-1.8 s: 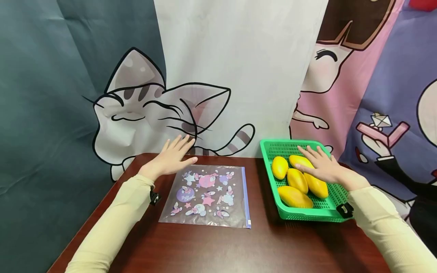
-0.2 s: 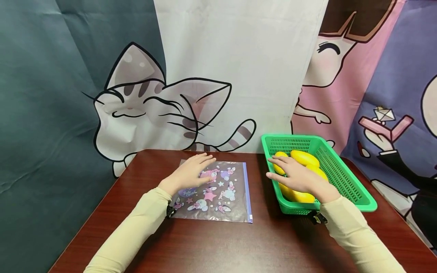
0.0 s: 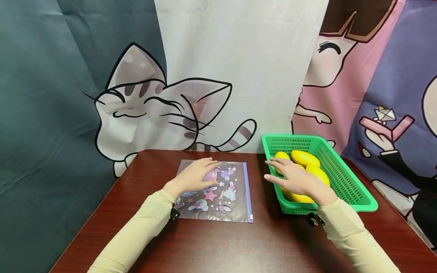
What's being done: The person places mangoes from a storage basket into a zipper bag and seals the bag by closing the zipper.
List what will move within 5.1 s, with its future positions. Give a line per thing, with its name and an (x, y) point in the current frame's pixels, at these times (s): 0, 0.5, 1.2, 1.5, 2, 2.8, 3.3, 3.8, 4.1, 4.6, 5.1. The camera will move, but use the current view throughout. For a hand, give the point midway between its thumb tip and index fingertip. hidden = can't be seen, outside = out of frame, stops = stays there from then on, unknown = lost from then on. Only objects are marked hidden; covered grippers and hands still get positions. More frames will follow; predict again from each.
clear printed zipper bag: (209, 190) (209, 190) (209, 190) (209, 190) (208, 190) (206, 190) (206, 190) (204, 190) (201, 188) (199, 186) (196, 184)
left hand: (218, 175) (228, 188) (237, 215) (237, 218) (239, 204) (245, 193) (245, 196) (238, 194) (235, 193) (229, 185) (223, 181)
right hand: (266, 170) (257, 178) (249, 187) (248, 188) (246, 191) (244, 195) (244, 197) (244, 196) (244, 191) (241, 185) (237, 178)

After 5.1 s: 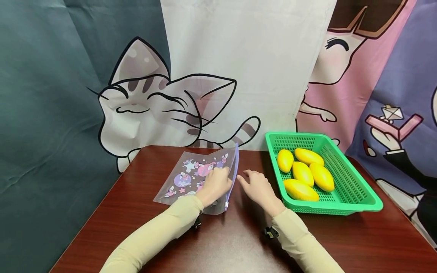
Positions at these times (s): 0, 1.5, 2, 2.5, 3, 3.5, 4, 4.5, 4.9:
clear printed zipper bag: (200, 181) (202, 177) (205, 174) (207, 172) stops
left hand: (227, 178) (220, 171) (216, 162) (213, 160) (209, 158) (209, 156) (207, 154) stops
right hand: (241, 175) (234, 169) (238, 168) (241, 170) (241, 169) (239, 170) (241, 172) (241, 174) (237, 171)

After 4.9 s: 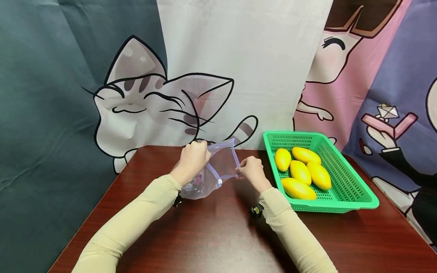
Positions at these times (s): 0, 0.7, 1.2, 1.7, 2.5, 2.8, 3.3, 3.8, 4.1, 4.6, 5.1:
right hand: (236, 171) (233, 167) (231, 165) (236, 157) (260, 151) (267, 150) (277, 156) (283, 165) (287, 170) (292, 179) (294, 184)

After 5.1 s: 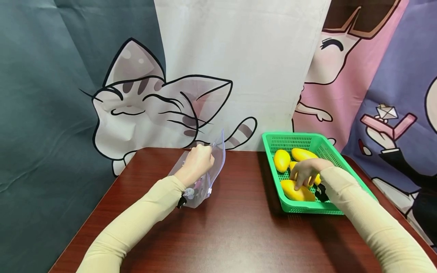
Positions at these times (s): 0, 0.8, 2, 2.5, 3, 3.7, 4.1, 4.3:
yellow mango: (298, 191) (298, 191) (297, 192) (296, 188) (294, 181) (292, 173) (287, 168) (284, 166)
right hand: (293, 185) (293, 189) (293, 192) (292, 186) (290, 178) (290, 168) (285, 162) (283, 161)

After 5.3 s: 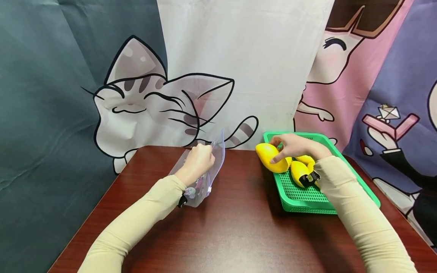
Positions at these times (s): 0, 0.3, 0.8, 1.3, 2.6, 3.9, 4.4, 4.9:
yellow mango: (272, 158) (267, 157) (262, 155) (254, 152) (237, 147) (228, 138) (228, 141) (226, 145)
left hand: (208, 157) (208, 157) (208, 157) (208, 156) (209, 156) (210, 154) (210, 150) (210, 148)
right hand: (270, 155) (266, 154) (261, 153) (254, 150) (237, 144) (230, 137) (228, 139) (227, 144)

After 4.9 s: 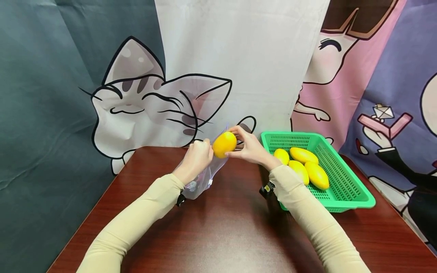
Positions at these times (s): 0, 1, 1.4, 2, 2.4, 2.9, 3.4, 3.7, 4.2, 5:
yellow mango: (224, 145) (220, 153) (206, 175) stops
right hand: (225, 144) (222, 152) (225, 151) (247, 147) (260, 148) (271, 149) (281, 153) (285, 156) (290, 161) (293, 167)

